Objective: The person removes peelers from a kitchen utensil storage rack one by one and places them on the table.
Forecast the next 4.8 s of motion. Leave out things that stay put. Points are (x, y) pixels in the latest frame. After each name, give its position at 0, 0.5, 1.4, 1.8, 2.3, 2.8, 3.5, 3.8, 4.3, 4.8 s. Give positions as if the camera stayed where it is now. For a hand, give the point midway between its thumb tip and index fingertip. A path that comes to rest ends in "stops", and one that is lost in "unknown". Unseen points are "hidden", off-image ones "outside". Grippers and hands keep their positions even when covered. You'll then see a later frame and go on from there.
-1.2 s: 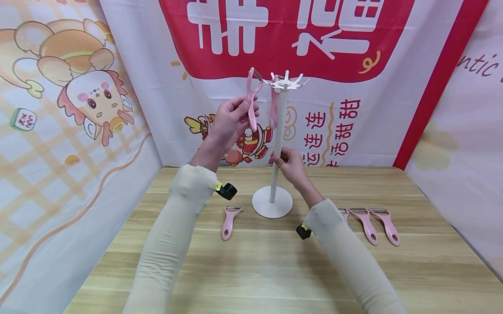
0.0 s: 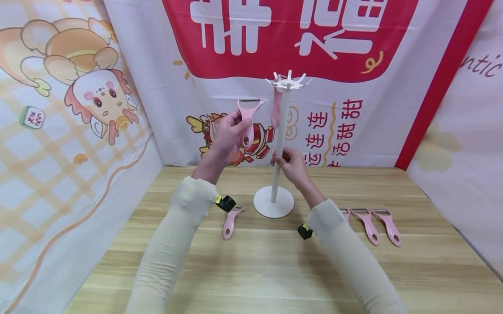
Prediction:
pink peeler: (248, 120) (245, 134) (237, 154) (234, 160) (229, 168) (223, 176) (216, 190) (212, 197) (207, 210) (208, 216)
left hand: (247, 115) (246, 124) (238, 145) (235, 151) (229, 158) (223, 169) (215, 183) (211, 190) (206, 202) (207, 210)

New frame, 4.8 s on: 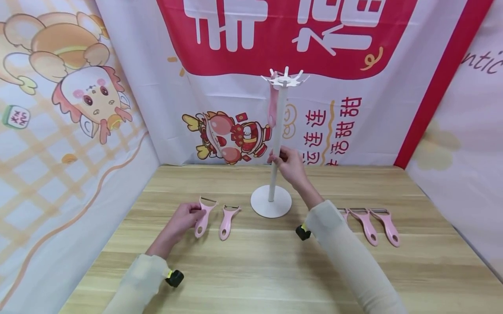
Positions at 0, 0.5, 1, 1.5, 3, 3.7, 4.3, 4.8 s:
left hand: (203, 211) (204, 217) (203, 218) (202, 219) (227, 188) (245, 147) (252, 118) (264, 101)

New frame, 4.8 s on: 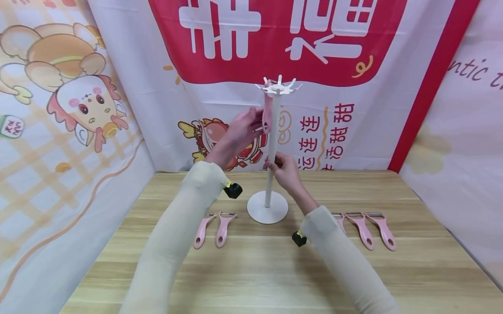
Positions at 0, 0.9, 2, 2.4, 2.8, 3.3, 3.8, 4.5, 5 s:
pink peeler: (267, 111) (266, 109) (257, 100) (251, 104) (247, 111) (244, 117) (236, 125) (226, 132) (218, 138)
left hand: (259, 108) (266, 106) (254, 98) (248, 100) (245, 102) (242, 110) (237, 116) (226, 125) (220, 131)

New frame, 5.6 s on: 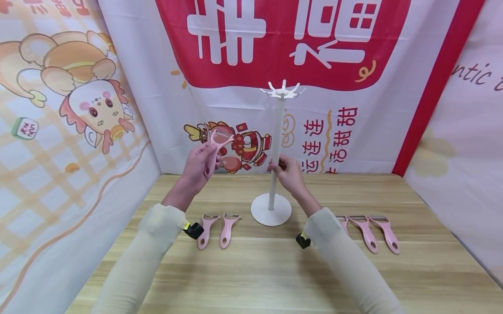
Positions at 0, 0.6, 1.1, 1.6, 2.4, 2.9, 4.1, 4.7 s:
pink peeler: (214, 153) (208, 168) (202, 180) (196, 194) (188, 209) (185, 218) (185, 230) (185, 231)
left hand: (215, 146) (208, 161) (202, 174) (196, 186) (188, 202) (184, 211) (183, 226) (181, 227)

